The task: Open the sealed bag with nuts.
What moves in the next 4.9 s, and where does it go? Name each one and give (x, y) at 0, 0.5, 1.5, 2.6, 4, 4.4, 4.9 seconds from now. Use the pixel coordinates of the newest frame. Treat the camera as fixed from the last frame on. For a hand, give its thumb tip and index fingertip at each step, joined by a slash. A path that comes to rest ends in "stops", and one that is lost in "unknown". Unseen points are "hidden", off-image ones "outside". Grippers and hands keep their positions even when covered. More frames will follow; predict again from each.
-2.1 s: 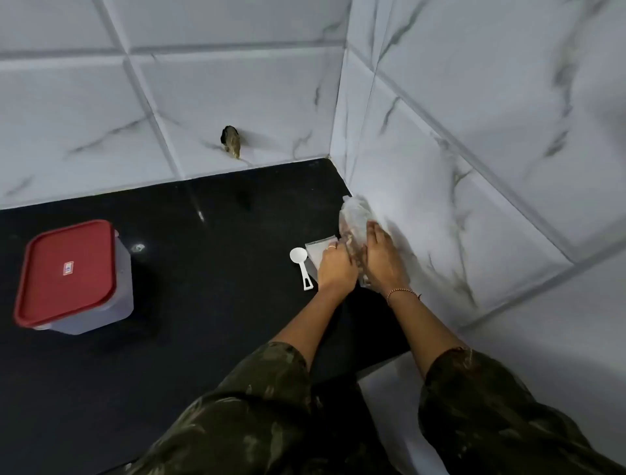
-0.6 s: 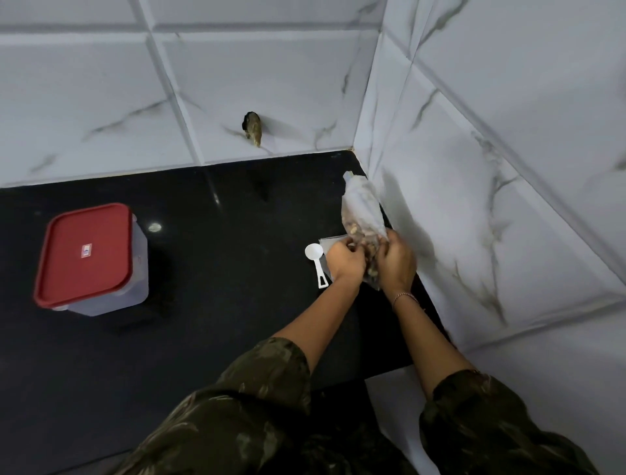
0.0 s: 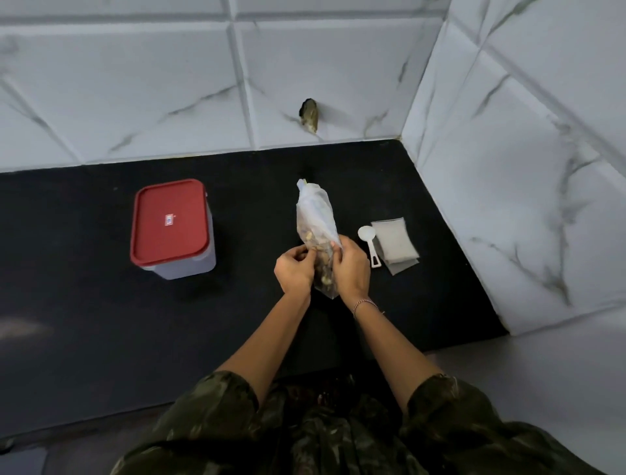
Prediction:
translucent zip bag of nuts: (319, 235) (300, 266) (311, 301) (300, 297) (307, 316) stops
left hand: (313, 248)/(308, 247) (291, 278)/(288, 275) (293, 284)/(288, 279) (293, 282)/(287, 272) (285, 263)/(292, 275) (297, 270)/(294, 281) (290, 253)/(298, 262)
right hand: (335, 241)/(334, 239) (313, 271)/(315, 271) (329, 283)/(320, 289) (313, 277)/(304, 280) (298, 260)/(294, 243) (299, 280)/(291, 266) (288, 266)/(292, 250)

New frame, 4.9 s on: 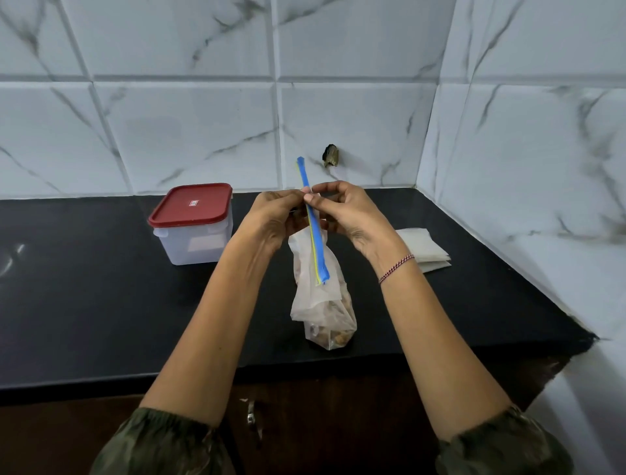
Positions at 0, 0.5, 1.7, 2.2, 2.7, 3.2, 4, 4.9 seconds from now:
translucent zip bag of nuts: (321, 277) (320, 273) (321, 264) (320, 276) (320, 275) (322, 276) (322, 268) (325, 271)
left hand: (307, 193)/(314, 196) (302, 194)/(305, 196) (266, 222)/(278, 215) (293, 213)/(287, 205) (279, 221)/(287, 223) (293, 224)/(260, 243) (295, 269)/(294, 271) (302, 249)/(316, 214)
right hand: (303, 197)/(309, 193) (311, 199)/(315, 189) (348, 228)/(356, 216) (347, 211)/(333, 224) (323, 214)/(322, 213) (327, 219)/(366, 213) (346, 257)/(341, 263) (356, 238)/(356, 232)

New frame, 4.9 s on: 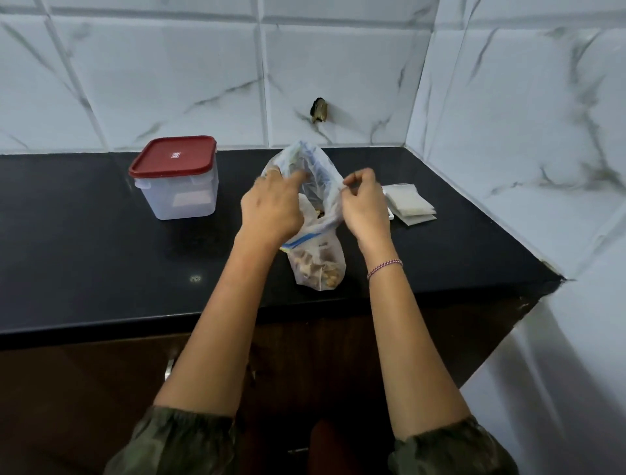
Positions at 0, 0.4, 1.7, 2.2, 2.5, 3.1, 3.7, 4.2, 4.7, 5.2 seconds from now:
translucent zip bag of nuts: (314, 220) (312, 219) (311, 223) (309, 226) (306, 227) (308, 233) (313, 235) (310, 235) (318, 224) (320, 229)
left hand: (291, 198)/(305, 163) (284, 208)/(291, 208) (287, 212)/(281, 227) (271, 258)/(274, 243) (268, 220)/(242, 213) (276, 195)/(275, 196) (278, 185)/(252, 174) (297, 239)/(270, 229) (287, 257)/(285, 241) (291, 231)/(297, 241)
right hand: (345, 187)/(346, 182) (310, 222)/(345, 200) (348, 222)/(349, 217) (350, 241)/(348, 228) (353, 213)/(349, 216) (315, 184)/(320, 183) (336, 180)/(346, 184) (330, 235)/(353, 222) (356, 247)/(371, 236) (358, 227)/(366, 225)

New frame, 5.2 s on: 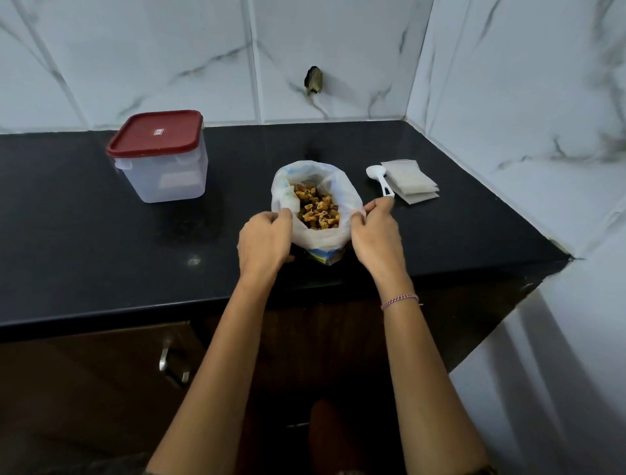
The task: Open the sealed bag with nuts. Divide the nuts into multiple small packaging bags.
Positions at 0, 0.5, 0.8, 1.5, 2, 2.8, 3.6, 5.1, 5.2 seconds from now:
left hand: (285, 212)/(292, 223) (310, 235)/(280, 211) (302, 243)/(283, 223) (278, 207)/(267, 219) (280, 171)/(278, 187) (285, 176)/(285, 177) (277, 209)/(261, 195) (314, 149)/(271, 138) (327, 140)/(303, 133)
right hand: (357, 207)/(365, 205) (341, 228)/(367, 209) (347, 229)/(366, 216) (347, 226)/(355, 231) (328, 172)/(329, 179) (336, 178)/(335, 182) (365, 212)/(374, 189) (366, 181)/(364, 159) (378, 170)/(368, 149)

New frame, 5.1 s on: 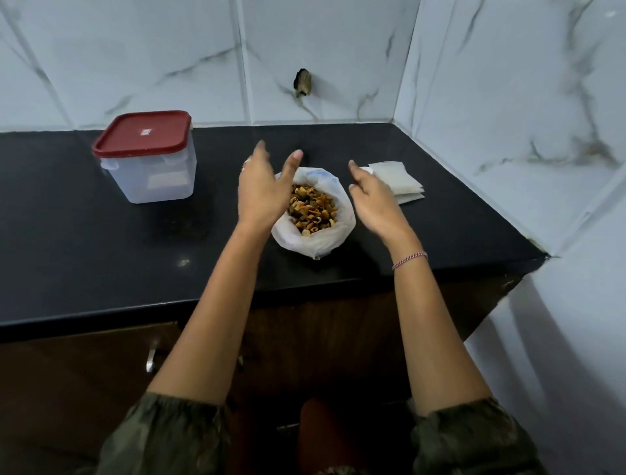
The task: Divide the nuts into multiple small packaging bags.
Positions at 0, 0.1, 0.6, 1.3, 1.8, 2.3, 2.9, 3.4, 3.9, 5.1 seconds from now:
small clear packaging bag: (396, 178) (396, 178) (396, 178) (400, 170) (376, 142) (304, 144) (264, 155) (250, 153) (246, 158) (231, 167)
left hand: (301, 150)/(259, 139) (314, 141)/(291, 134) (369, 160)/(376, 158) (378, 166)/(381, 167) (368, 144)/(353, 135) (307, 150)/(284, 137) (269, 164)/(263, 150) (250, 161)/(237, 136) (252, 151)/(250, 160) (258, 171)/(246, 163)
right hand: (353, 181)/(351, 160) (365, 170)/(355, 150) (416, 161)/(416, 169) (396, 173)/(409, 177) (374, 154)/(385, 141) (315, 133)/(330, 124) (271, 138)/(268, 130) (260, 155)/(259, 135) (254, 164)/(265, 155) (229, 174)/(235, 166)

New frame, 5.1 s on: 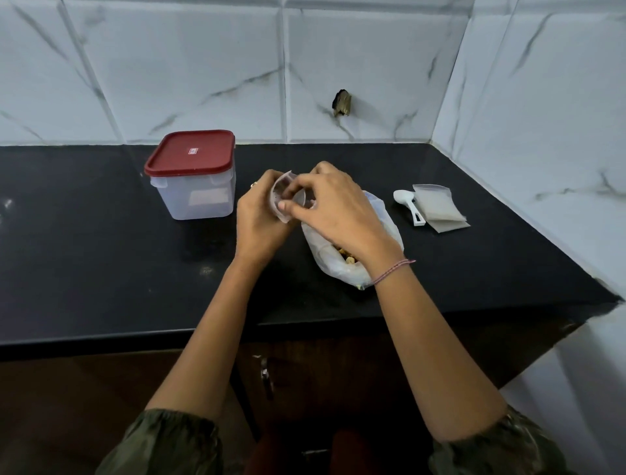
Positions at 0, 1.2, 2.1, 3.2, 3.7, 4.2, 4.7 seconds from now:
small clear packaging bag: (287, 196) (294, 223) (300, 230) (311, 228) (311, 227) (300, 219) (294, 217)
white plastic measuring spoon: (409, 205) (406, 197) (379, 218) (365, 222) (366, 222) (362, 197) (325, 202)
left hand: (306, 197)/(294, 188) (330, 239)/(306, 217) (330, 255)/(301, 220) (336, 246)/(312, 229) (337, 248)/(312, 224) (333, 235)/(301, 224) (319, 226)/(295, 226)
right hand: (278, 200)/(283, 191) (411, 199)/(416, 203) (395, 204)/(387, 203) (380, 213)/(374, 215) (386, 214)/(375, 215) (376, 201)/(373, 207) (337, 198)/(332, 200)

